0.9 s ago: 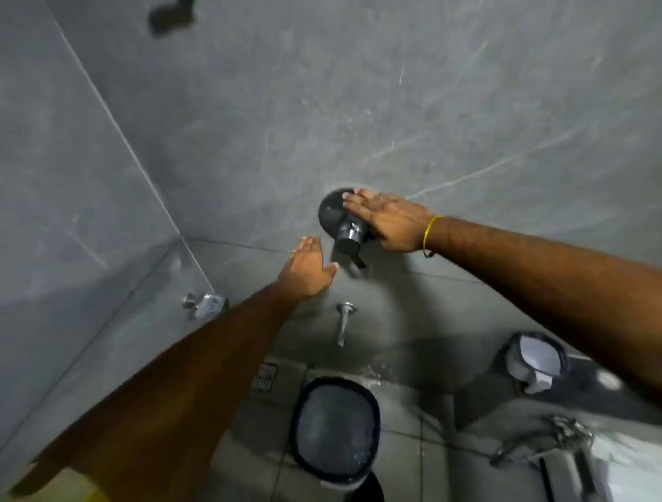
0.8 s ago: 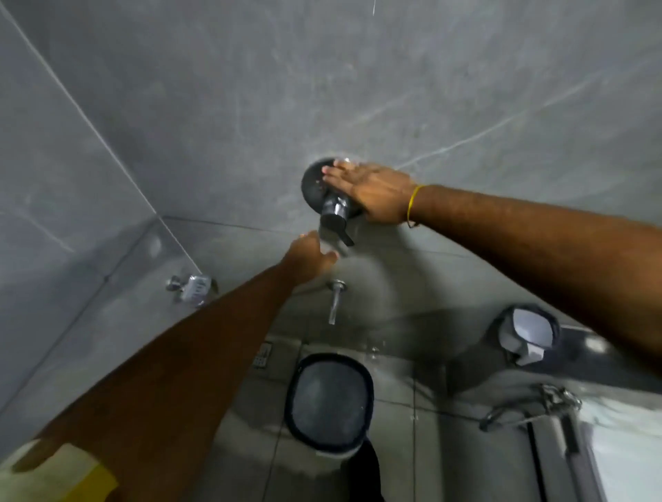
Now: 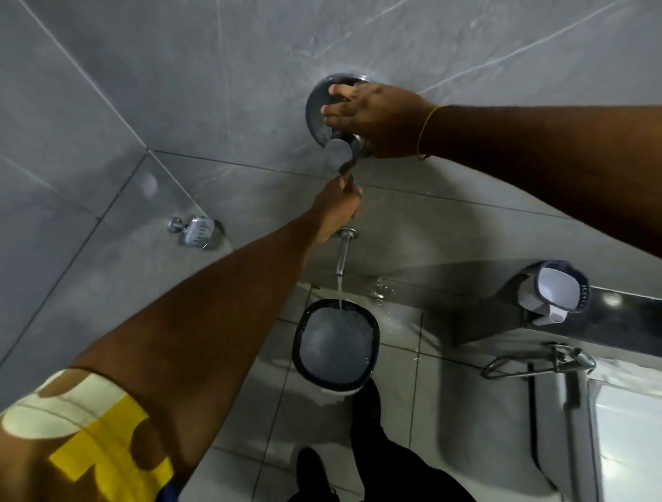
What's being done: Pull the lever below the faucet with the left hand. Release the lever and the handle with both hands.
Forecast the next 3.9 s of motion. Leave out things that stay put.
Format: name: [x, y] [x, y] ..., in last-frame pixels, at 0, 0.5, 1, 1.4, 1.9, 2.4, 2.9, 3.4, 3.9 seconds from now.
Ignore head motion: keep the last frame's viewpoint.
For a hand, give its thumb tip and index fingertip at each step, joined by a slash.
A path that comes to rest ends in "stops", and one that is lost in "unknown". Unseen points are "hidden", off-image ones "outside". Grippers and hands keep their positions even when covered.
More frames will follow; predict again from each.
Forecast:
left hand: [359, 200]/[360, 193] [349, 206]/[347, 188] [350, 208]/[341, 171] [352, 212]/[341, 174] [354, 211]/[341, 171] [354, 211]/[340, 174] [355, 213]/[339, 175] [355, 216]/[340, 172] [348, 211]/[341, 160]
right hand: [361, 141]/[329, 113] [358, 147]/[334, 126] [355, 147]/[334, 127] [352, 142]/[333, 123] [358, 143]/[333, 120] [359, 140]/[332, 114] [356, 127]/[347, 103] [347, 123]/[343, 113] [345, 106]/[357, 111]

